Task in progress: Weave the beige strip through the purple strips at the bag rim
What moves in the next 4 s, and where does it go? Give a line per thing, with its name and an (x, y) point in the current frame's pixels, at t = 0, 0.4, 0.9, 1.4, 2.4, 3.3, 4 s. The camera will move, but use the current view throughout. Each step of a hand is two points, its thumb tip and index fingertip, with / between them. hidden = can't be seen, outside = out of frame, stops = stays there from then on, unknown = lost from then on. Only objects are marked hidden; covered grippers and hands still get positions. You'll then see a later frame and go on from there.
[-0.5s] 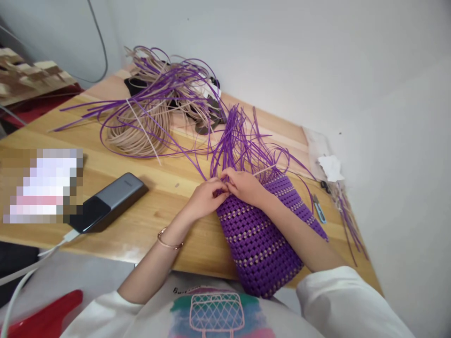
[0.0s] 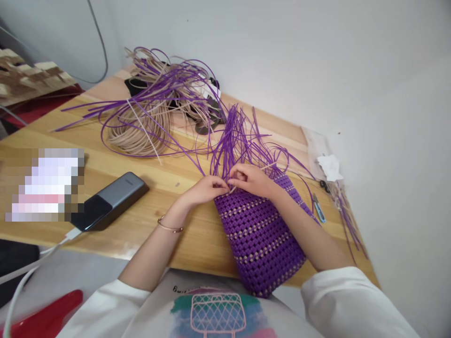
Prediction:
beige weaving strip: (266, 168) (247, 177) (275, 224) (256, 225) (226, 224) (213, 220) (246, 229)
left hand: (227, 192)/(231, 194) (228, 192)/(232, 195) (228, 192)/(233, 190) (232, 192)/(229, 192) (230, 192)/(230, 195) (235, 198)/(229, 198) (229, 199)/(229, 198)
right hand: (230, 182)/(229, 179) (258, 169)/(258, 170) (236, 192)/(234, 197) (236, 193)/(240, 200) (229, 175)/(228, 175) (246, 198)/(249, 207) (239, 195)/(233, 194)

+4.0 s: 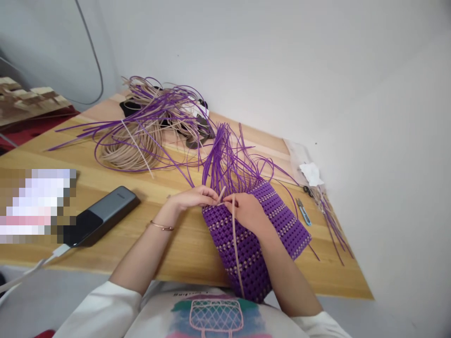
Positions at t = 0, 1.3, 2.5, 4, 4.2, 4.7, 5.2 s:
beige weaving strip: (235, 235) (249, 231) (248, 218) (267, 225) (265, 225) (267, 208) (253, 239)
left hand: (218, 207)/(219, 206) (223, 204)/(220, 206) (223, 205)/(221, 207) (220, 192)/(216, 202) (219, 194)/(216, 202) (218, 196)/(217, 203) (214, 195)/(210, 196)
right hand: (227, 202)/(222, 202) (224, 195)/(222, 199) (252, 133)/(245, 116) (226, 196)/(223, 192) (230, 196)/(221, 191) (250, 181)/(243, 181) (217, 195)/(215, 200)

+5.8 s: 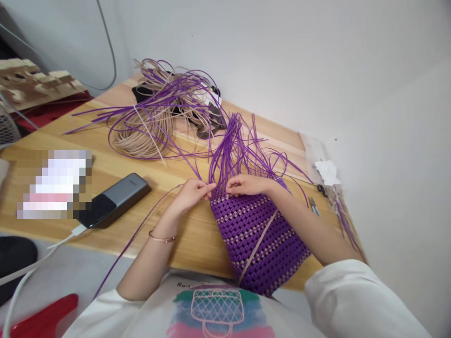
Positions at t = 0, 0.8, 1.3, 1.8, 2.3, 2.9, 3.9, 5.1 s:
beige weaving strip: (262, 237) (261, 242) (261, 240) (258, 237) (259, 237) (262, 239) (291, 227) (268, 230)
left hand: (218, 185)/(213, 196) (227, 196)/(229, 196) (227, 197)/(228, 198) (215, 192)/(221, 194) (214, 185)/(213, 191) (205, 184)/(211, 186) (230, 197)/(230, 197) (233, 192)/(232, 193)
right hand: (229, 192)/(228, 196) (233, 186)/(225, 179) (235, 182)/(230, 179) (222, 192)/(225, 196) (221, 196)/(229, 199) (232, 195)/(229, 196) (239, 185)/(242, 192) (237, 193)/(235, 198)

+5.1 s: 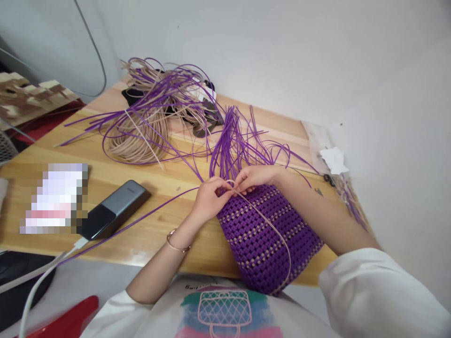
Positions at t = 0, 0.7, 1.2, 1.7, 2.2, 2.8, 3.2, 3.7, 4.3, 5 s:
purple woven bag: (268, 235) (267, 234) (265, 233) (262, 235) (267, 246) (279, 223) (262, 238) (263, 238) (263, 238) (261, 235)
beige weaving strip: (273, 228) (271, 228) (231, 226) (219, 224) (218, 214) (212, 210) (221, 210) (255, 164) (235, 148) (233, 147)
left hand: (234, 191)/(233, 192) (230, 187)/(228, 190) (233, 196)/(237, 196) (236, 194)/(237, 194) (228, 203)/(236, 196) (241, 198)/(232, 198) stops
right hand: (239, 192)/(237, 197) (238, 192)/(235, 189) (223, 173)/(222, 171) (250, 193)/(256, 199) (242, 205)/(246, 208) (209, 251)/(202, 245) (241, 192)/(243, 194) (246, 198)/(245, 193) (243, 210)/(236, 212) (232, 187)/(232, 178)

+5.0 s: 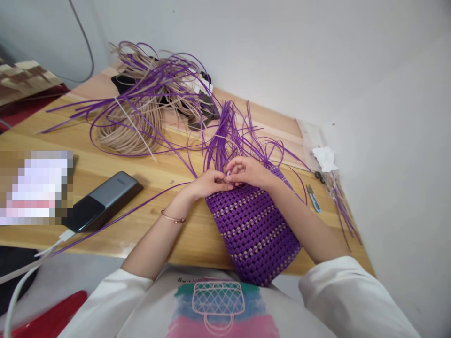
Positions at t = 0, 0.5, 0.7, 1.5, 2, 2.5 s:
beige weaving strip: (229, 141) (224, 143) (223, 139) (221, 143) (218, 146) (213, 150)
left hand: (234, 189)/(231, 190) (235, 188)/(228, 191) (235, 188)/(230, 190) (236, 188)/(230, 192) (234, 179)/(229, 190) (229, 178)/(224, 187)
right hand: (227, 181)/(227, 172) (224, 176)/(222, 175) (230, 153)/(220, 146) (233, 170)/(239, 174) (222, 171)/(223, 173) (222, 168)/(222, 170)

